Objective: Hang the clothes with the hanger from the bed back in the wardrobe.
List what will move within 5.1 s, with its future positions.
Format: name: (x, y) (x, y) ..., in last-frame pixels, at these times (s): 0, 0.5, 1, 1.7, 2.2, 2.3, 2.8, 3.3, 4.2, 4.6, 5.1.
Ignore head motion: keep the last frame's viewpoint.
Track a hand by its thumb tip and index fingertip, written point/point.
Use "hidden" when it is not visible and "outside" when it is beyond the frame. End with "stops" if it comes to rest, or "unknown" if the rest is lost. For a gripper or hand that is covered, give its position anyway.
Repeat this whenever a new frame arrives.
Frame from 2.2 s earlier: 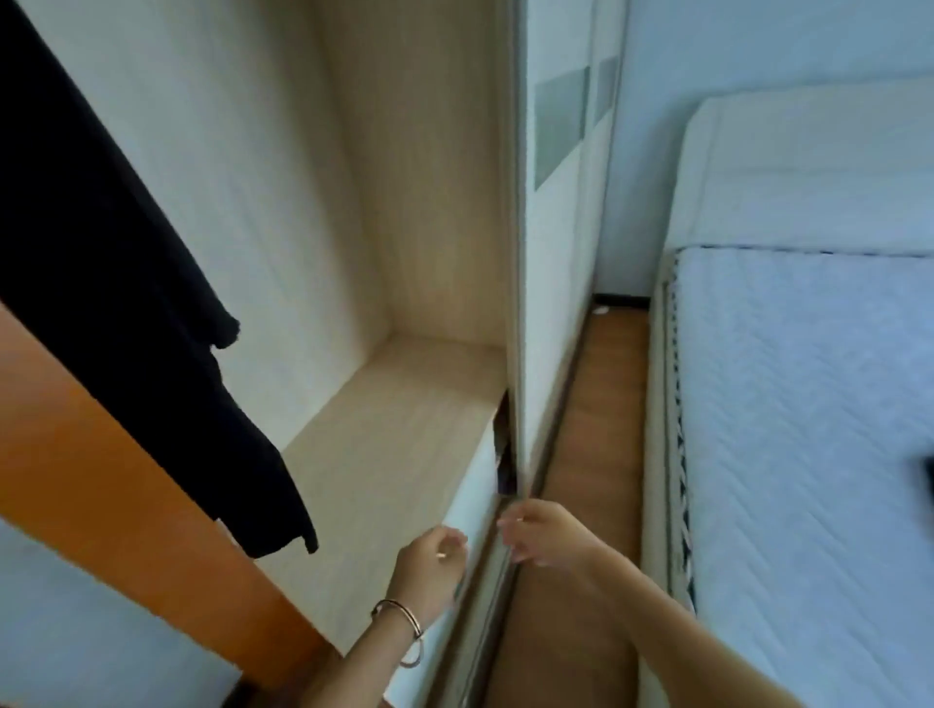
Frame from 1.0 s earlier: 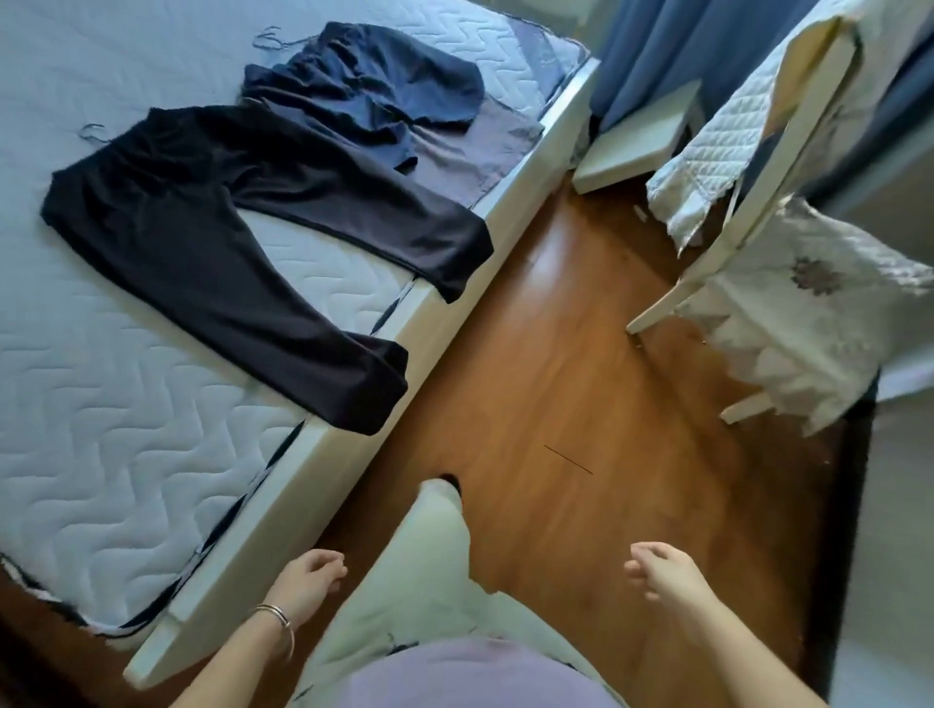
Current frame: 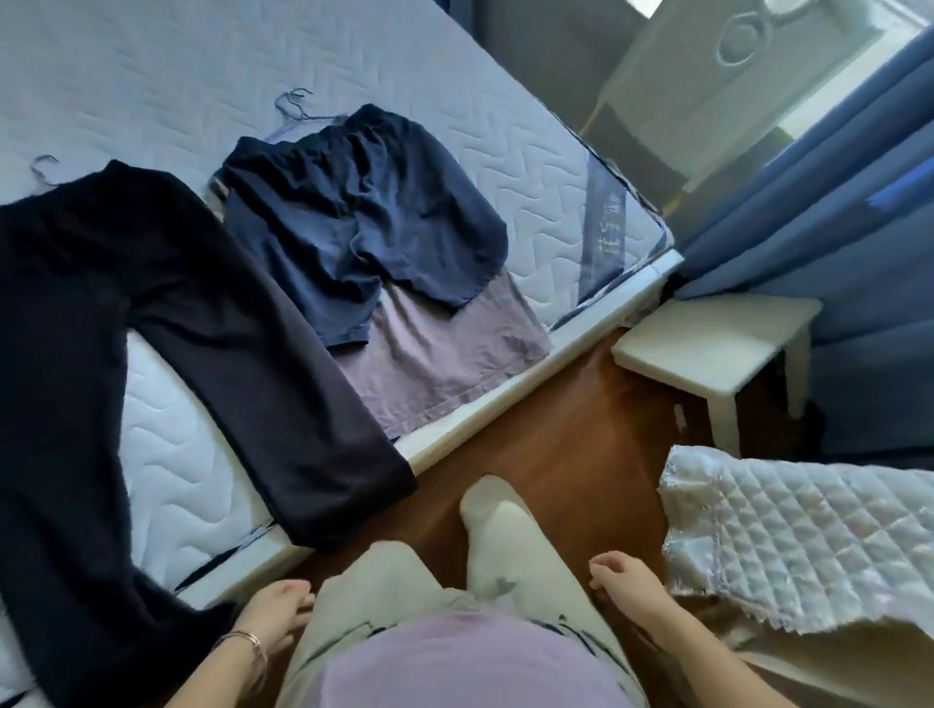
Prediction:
navy shorts on purple hanger: (362, 212) (362, 212) (362, 212) (358, 226) (362, 204) (362, 195) (366, 38) outside outside hidden hidden
left hand: (304, 586)/(316, 589) (352, 506)/(358, 508) (328, 248)/(331, 248) (334, 219)/(319, 209) (330, 204)/(319, 206) (327, 189)/(327, 188) outside unknown
right hand: (595, 571)/(586, 575) (560, 408)/(555, 414) (446, 219)/(441, 224) (335, 124)/(331, 115) (351, 104)/(354, 108) (360, 101)/(362, 104) outside outside unknown

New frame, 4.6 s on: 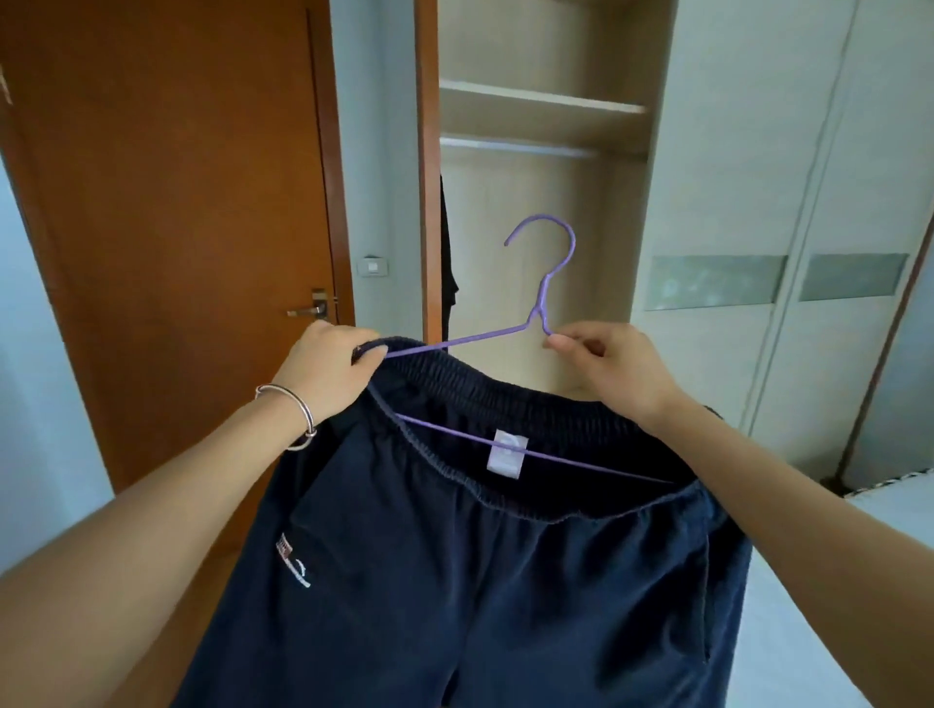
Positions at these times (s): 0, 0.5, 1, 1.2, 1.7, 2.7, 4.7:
navy shorts on purple hanger: (489, 562) (465, 420) (499, 377) (504, 374) (532, 343) (588, 230) hidden
left hand: (377, 338)/(376, 352) (422, 290)/(412, 309) (502, 284)/(506, 290) (515, 279)/(519, 289) (535, 261)/(540, 265) (588, 174)/(588, 175) (511, 560)/(508, 573)
right hand: (549, 335)/(540, 343) (486, 283)/(482, 291) (514, 283)/(512, 289) (533, 290)/(532, 292) (577, 292)/(575, 297) (592, 178)/(594, 181) (501, 464)/(504, 461)

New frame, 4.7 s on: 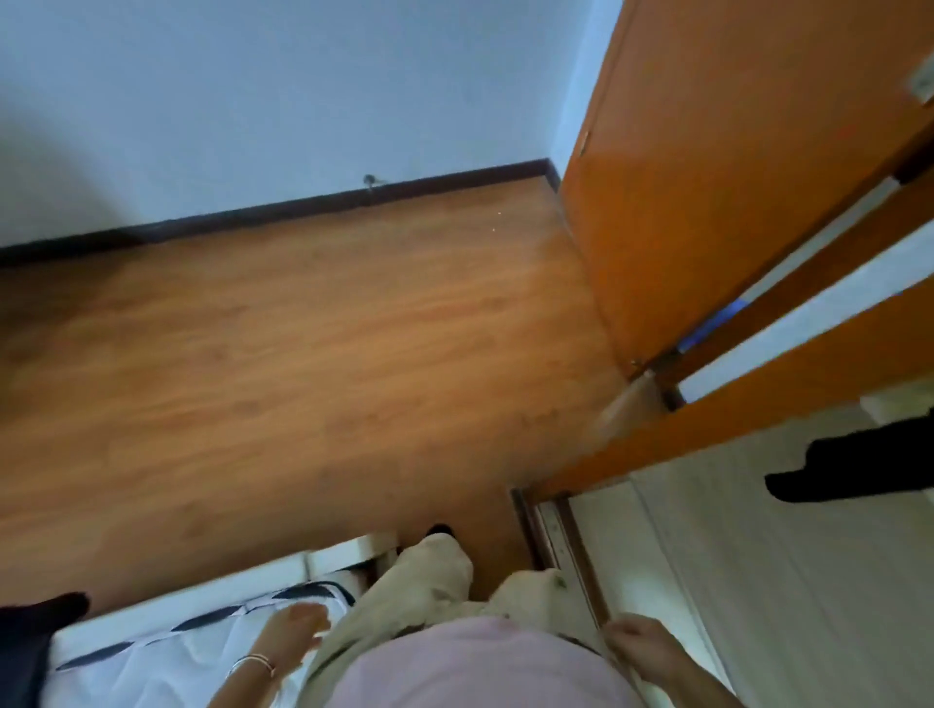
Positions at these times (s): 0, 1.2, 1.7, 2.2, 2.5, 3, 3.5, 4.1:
left hand: (320, 620)/(323, 611) (220, 453)/(235, 458) outside outside outside outside outside outside
right hand: (600, 638)/(596, 647) (285, 245)/(291, 252) outside outside outside outside outside outside

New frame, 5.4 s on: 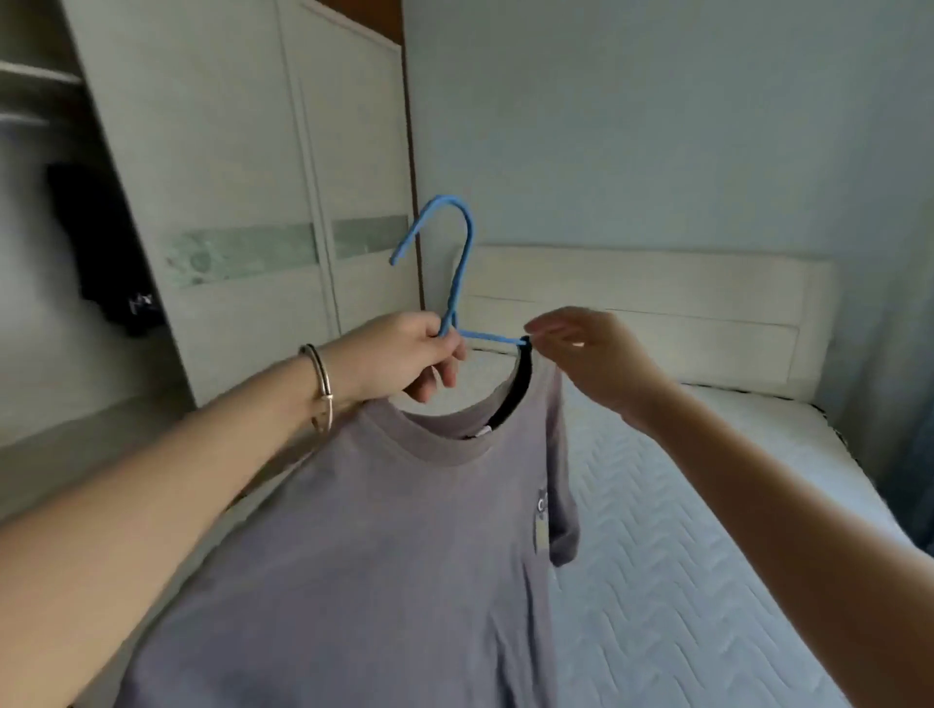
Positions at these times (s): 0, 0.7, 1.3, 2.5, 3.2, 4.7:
gray T-shirt on blue hanger: (394, 584) outside outside outside outside outside
left hand: (454, 333)/(461, 360) outside outside outside outside outside
right hand: (535, 339)/(516, 334) outside outside outside outside outside

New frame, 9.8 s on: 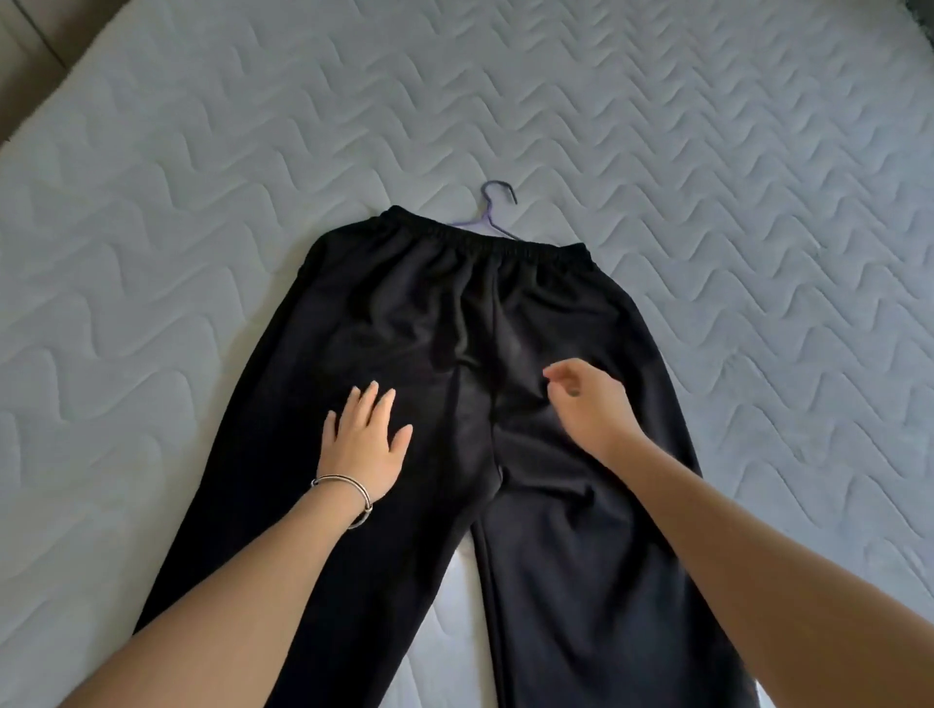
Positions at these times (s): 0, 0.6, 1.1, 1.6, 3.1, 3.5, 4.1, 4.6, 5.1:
black trousers on purple hanger: (467, 445) (461, 429) (479, 486) hidden hidden hidden hidden hidden hidden
right hand: (557, 385)/(543, 372) (486, 239)/(501, 247) (510, 321)/(507, 350) unknown

